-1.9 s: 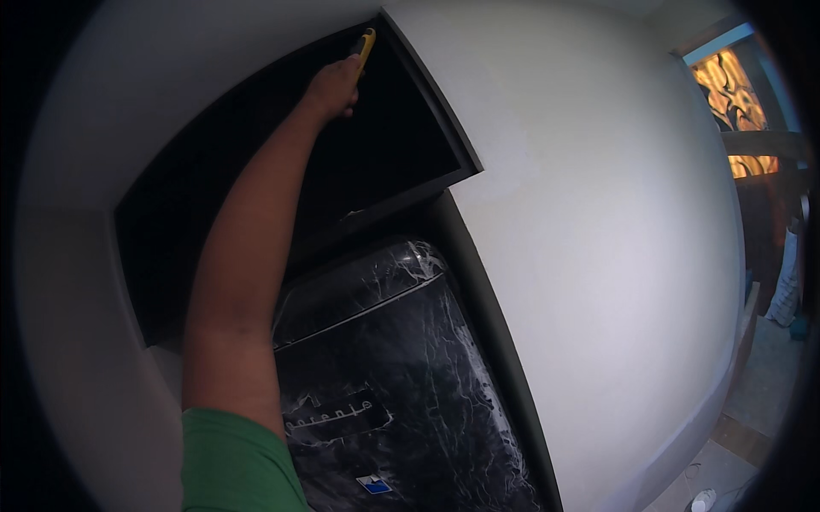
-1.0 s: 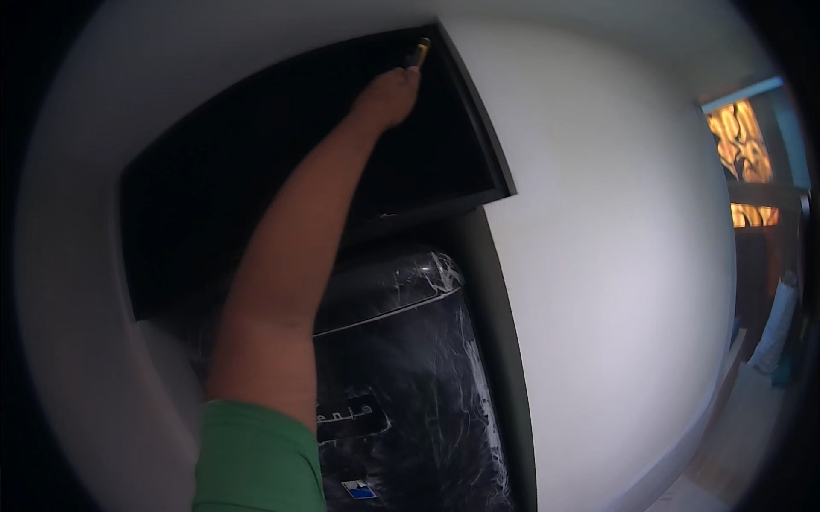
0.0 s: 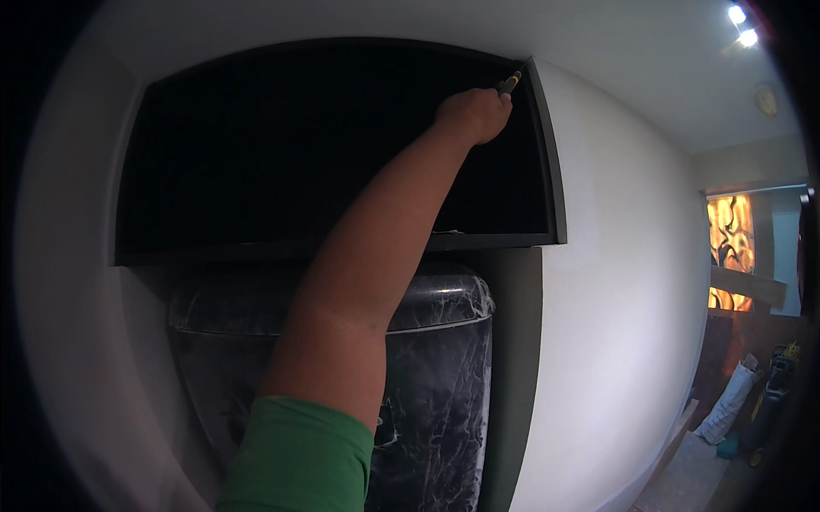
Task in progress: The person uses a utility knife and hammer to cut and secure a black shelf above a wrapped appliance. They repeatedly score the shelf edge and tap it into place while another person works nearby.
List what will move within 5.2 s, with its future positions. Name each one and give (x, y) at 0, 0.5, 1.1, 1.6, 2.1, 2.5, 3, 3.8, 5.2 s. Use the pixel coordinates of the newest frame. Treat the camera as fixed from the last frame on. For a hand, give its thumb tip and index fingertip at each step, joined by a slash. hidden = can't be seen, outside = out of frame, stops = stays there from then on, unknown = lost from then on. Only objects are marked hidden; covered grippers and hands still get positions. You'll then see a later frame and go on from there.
claw hammer with dark teal handle: hidden hidden hidden hidden hidden hidden outside (603, 106) (556, 89)
right hand: outside outside outside outside outside outside outside (612, 151)/(605, 141) (556, 123)/(564, 92)

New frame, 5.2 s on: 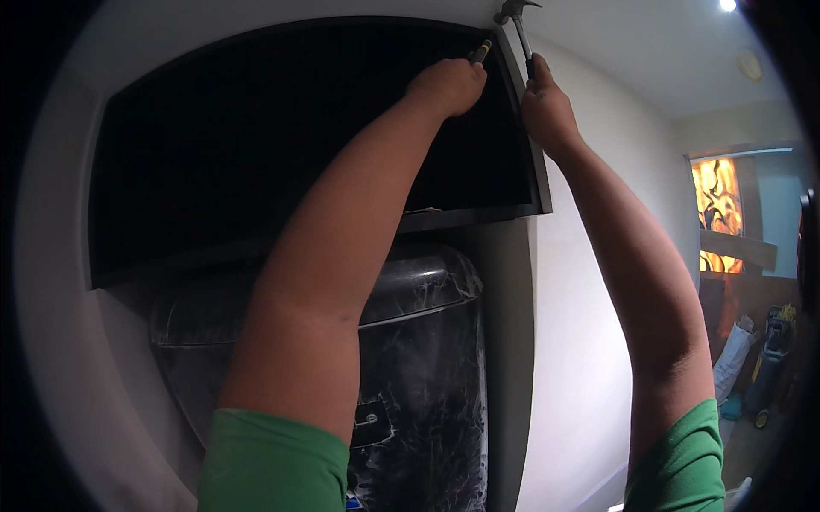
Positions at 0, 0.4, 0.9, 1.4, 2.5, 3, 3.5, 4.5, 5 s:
yellow and black utility knife: (479, 55) (474, 55) (478, 55) (470, 55) (477, 55) (475, 54) (470, 53) (437, 86) (327, 95)
claw hammer with dark teal handle: (528, 54) (521, 53) (523, 59) (522, 60) (527, 64) (527, 58) (524, 54) (540, 77) (496, 20)
left hand: (475, 65)/(462, 85) (473, 66)/(458, 84) (475, 65)/(457, 80) (468, 62)/(446, 79) (469, 63)/(451, 78) (474, 63)/(452, 80) (470, 59)/(448, 76) (426, 73)/(430, 107) unknown
right hand: (530, 88)/(536, 57) (528, 90)/(533, 57) (527, 94)/(532, 63) (523, 95)/(530, 64) (534, 94)/(538, 61) (532, 93)/(537, 57) (533, 90)/(534, 57) (541, 114)/(548, 81) (489, 96)/(510, 57)

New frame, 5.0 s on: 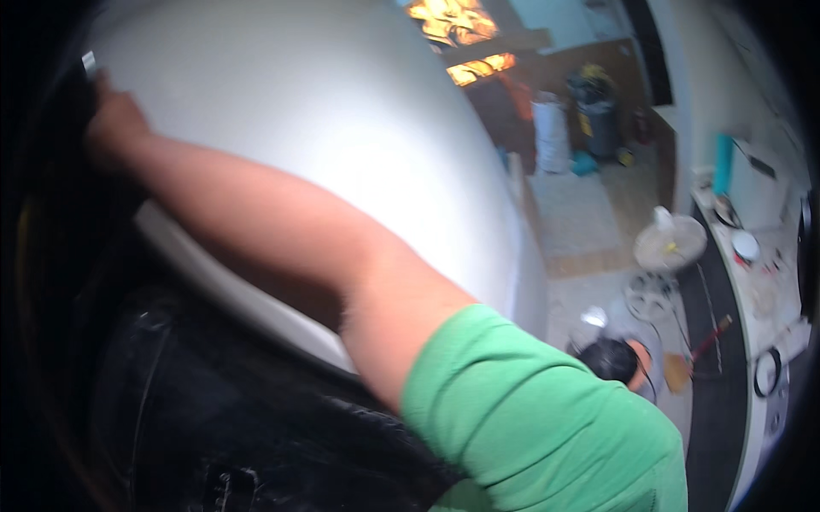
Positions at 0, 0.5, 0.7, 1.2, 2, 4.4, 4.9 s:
claw hammer with dark teal handle: (90, 64) hidden hidden hidden (58, 346) hidden hidden

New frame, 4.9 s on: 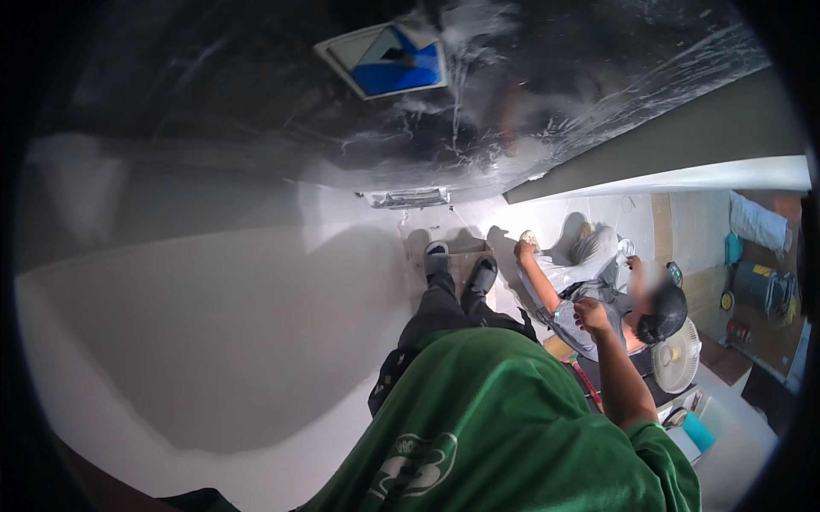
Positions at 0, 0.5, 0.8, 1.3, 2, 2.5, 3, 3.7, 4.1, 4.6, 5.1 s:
yellow and black utility knife: hidden hidden hidden hidden (738, 320) (703, 313) (697, 314) (686, 298) (685, 306) (687, 308) (708, 296)
right hand: (575, 304)/(572, 308) (566, 294)/(567, 290) (542, 258)/(546, 254) (615, 249)/(586, 231) (754, 320)/(740, 266) (740, 330)/(704, 257) (733, 323)/(697, 263) (723, 313)/(683, 278) (715, 310)/(665, 301) (712, 324)/(663, 312) (720, 337)/(681, 289)

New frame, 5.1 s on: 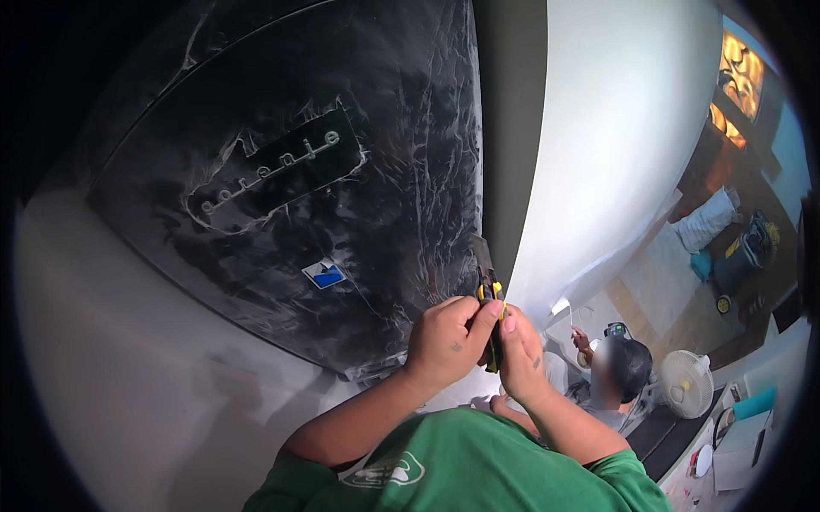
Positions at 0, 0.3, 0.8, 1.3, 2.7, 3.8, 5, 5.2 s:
yellow and black utility knife: (489, 305) (496, 298) (487, 303) (489, 294) (461, 249) hidden hidden hidden
left hand: (497, 308)/(479, 325) (500, 309)/(482, 308) (479, 302)/(470, 307) (482, 300)/(469, 289) (423, 279)/(411, 273) unknown
right hand: (512, 315)/(483, 315) (515, 308)/(488, 307) (495, 318)/(484, 292) (498, 309)/(486, 282) (472, 265)/(453, 242) unknown

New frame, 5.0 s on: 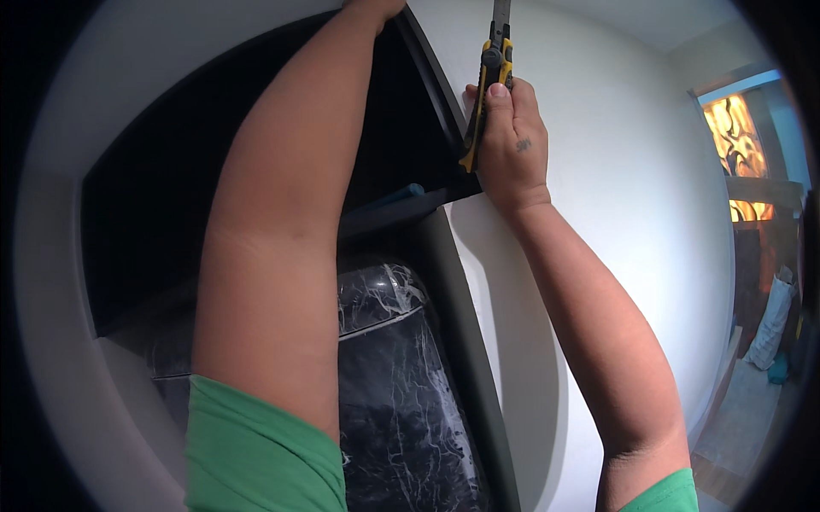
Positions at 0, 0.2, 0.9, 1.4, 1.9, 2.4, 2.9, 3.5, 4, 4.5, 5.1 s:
yellow and black utility knife: (491, 79) (493, 80) (493, 80) (492, 80) (534, 76) (429, 17) (350, 42) (358, 43) (352, 36) (360, 45) (363, 35)
left hand: outside/(386, 4) outside outside outside (475, 52)/(458, 47) (447, 18)/(446, 49) (357, 19)/(356, 36) (366, 27)/(356, 41) (365, 23)/(350, 35) (371, 24)/(364, 34) (374, 25)/(359, 32)
right hand: (498, 87)/(486, 101) (503, 88)/(490, 102) (502, 88)/(493, 104) (501, 89)/(492, 100) (529, 83)/(517, 83) (407, 70)/(433, 35) (471, 122)/(493, 82) (478, 117)/(498, 84) stops

